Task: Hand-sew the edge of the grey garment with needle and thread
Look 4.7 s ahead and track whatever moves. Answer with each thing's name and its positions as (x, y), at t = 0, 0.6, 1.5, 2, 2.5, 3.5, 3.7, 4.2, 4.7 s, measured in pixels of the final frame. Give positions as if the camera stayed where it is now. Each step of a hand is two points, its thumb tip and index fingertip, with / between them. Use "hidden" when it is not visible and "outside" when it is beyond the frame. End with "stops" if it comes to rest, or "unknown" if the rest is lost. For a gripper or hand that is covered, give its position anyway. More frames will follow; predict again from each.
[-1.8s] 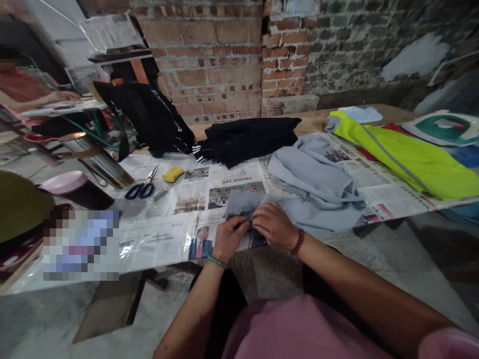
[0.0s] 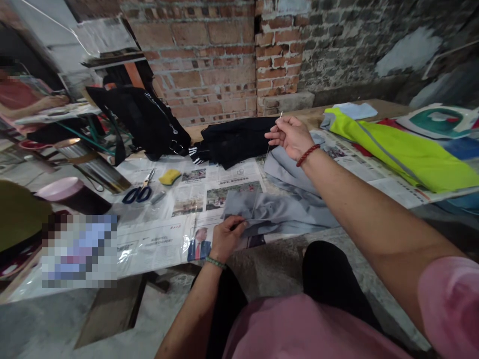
grey garment: (299, 193) (296, 201) (310, 179) (304, 188) stops
sewing needle with thread: (281, 117) (270, 144) (283, 187) hidden hidden (254, 225) (255, 223) (252, 215) (252, 212)
left hand: (245, 223)/(246, 222) (244, 224)/(246, 223) (247, 222)/(251, 220) (247, 220)/(250, 220) (247, 221)/(249, 221) (252, 227)/(255, 228) (251, 227)/(255, 227) (251, 226)/(255, 225) (248, 224)/(251, 223)
right hand: (276, 119)/(278, 123) (268, 148)/(270, 153) (284, 187)/(284, 188) (358, 238)/(358, 246) (272, 248)/(270, 252) (257, 226)/(255, 230) (258, 225)/(257, 223) (265, 205)/(267, 213) (253, 213)/(253, 217)

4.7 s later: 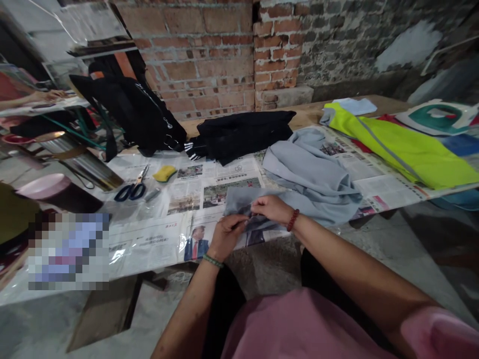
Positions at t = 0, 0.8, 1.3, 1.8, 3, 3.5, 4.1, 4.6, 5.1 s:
grey garment: (305, 182) (298, 195) (299, 187) (300, 185) (307, 182) stops
sewing needle with thread: (251, 209) (260, 149) (272, 127) (285, 115) (244, 212) hidden hidden hidden (251, 180)
left hand: (247, 222)/(250, 221) (244, 221)/(246, 221) (244, 221)/(246, 221) (244, 223)/(246, 221) (245, 222)/(247, 220) (244, 221)/(247, 220) (243, 219)/(244, 213) stops
right hand: (251, 210)/(251, 215) (259, 154)/(258, 155) (270, 133)/(269, 132) (281, 118)/(279, 118) (254, 210)/(245, 215) (247, 213)/(234, 209) (249, 224)/(247, 223) (248, 221)/(248, 224) (250, 183)/(250, 185)

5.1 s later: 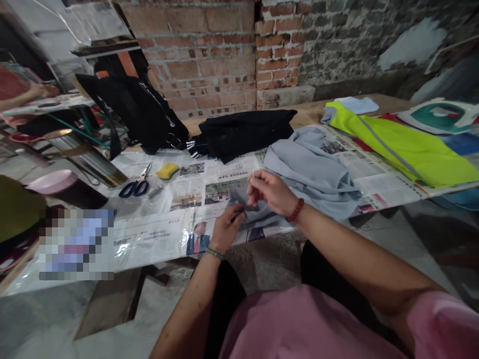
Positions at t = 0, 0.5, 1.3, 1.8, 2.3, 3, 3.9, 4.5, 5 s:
sewing needle with thread: (251, 177) (276, 124) (262, 193) (267, 190) (272, 188) hidden (244, 227) (243, 225) (242, 215)
left hand: (243, 215)/(245, 208) (244, 215)/(244, 207) (244, 215)/(245, 207) (233, 219)/(237, 209) (237, 219)/(239, 218) (236, 219)/(239, 218) (237, 222)/(240, 220) stops
right hand: (251, 179)/(251, 181) (274, 129)/(272, 129) (263, 194)/(262, 196) (268, 192)/(267, 194) (274, 191)/(272, 191) (273, 251)/(270, 259) (247, 229)/(246, 235) (247, 230)/(245, 227) (246, 214)/(243, 220)

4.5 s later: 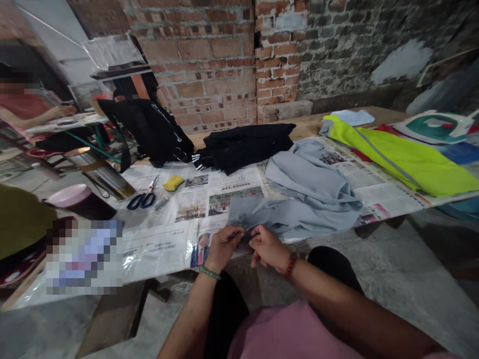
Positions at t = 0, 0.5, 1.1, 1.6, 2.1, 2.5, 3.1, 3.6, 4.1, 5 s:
grey garment: (306, 193) (308, 193) (308, 193) (308, 193) (313, 188) (300, 201) (311, 182) (308, 190) stops
sewing needle with thread: (248, 235) (246, 226) (249, 218) (252, 200) (257, 169) (271, 143) (251, 175) hidden hidden hidden
left hand: (243, 234)/(246, 234) (243, 234)/(246, 234) (243, 234)/(245, 234) (243, 234)/(246, 233) (243, 234)/(245, 233) (242, 233)/(242, 230) (240, 233)/(241, 232) (239, 233)/(241, 232) (240, 233)/(243, 232) (240, 231)/(240, 226)
right hand: (252, 241)/(249, 238) (250, 225)/(248, 230) (249, 218)/(249, 221) (251, 203)/(252, 206) (256, 175)/(254, 172) (269, 151)/(266, 147) (254, 184)/(249, 185) (250, 220)/(244, 225) (249, 221)/(243, 226) (249, 225)/(244, 222)

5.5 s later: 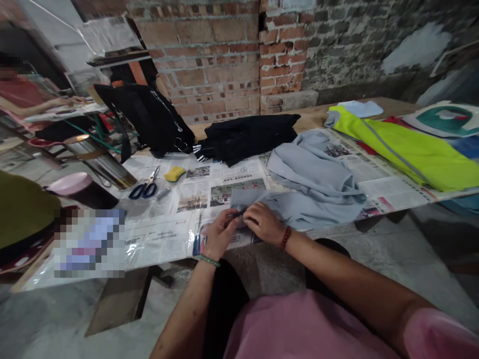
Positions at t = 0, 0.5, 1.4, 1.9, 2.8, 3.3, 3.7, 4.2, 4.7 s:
sewing needle with thread: hidden (251, 203) (284, 125) (264, 179) (246, 227) (245, 224) (246, 226) (244, 217) (250, 214)
left hand: (239, 220)/(238, 213) (239, 219)/(239, 224) (238, 219)/(240, 220) (236, 219)/(238, 217) (235, 219)/(237, 216) (236, 220)/(239, 217) (236, 219)/(238, 217) (240, 222)/(243, 220) (239, 223)/(244, 218)
right hand: (246, 219)/(245, 221) (252, 203)/(255, 204) (280, 132)/(281, 132) (265, 186)/(263, 187) (250, 229)/(247, 234) (248, 224)/(245, 229) (249, 227)/(247, 232) (247, 221)/(245, 224) (253, 216)/(251, 216)

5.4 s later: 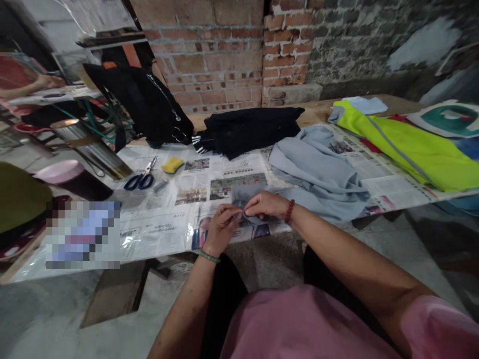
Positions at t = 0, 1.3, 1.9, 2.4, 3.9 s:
grey garment: (314, 178) (301, 198) (302, 191) (313, 178) (313, 179)
sewing needle with thread: (244, 210) (260, 148) (269, 123) (244, 204) hidden
right hand: (247, 214)/(244, 214) (261, 153)/(261, 148) (265, 136)/(264, 134) (251, 204)/(247, 208) (250, 206)/(229, 195)

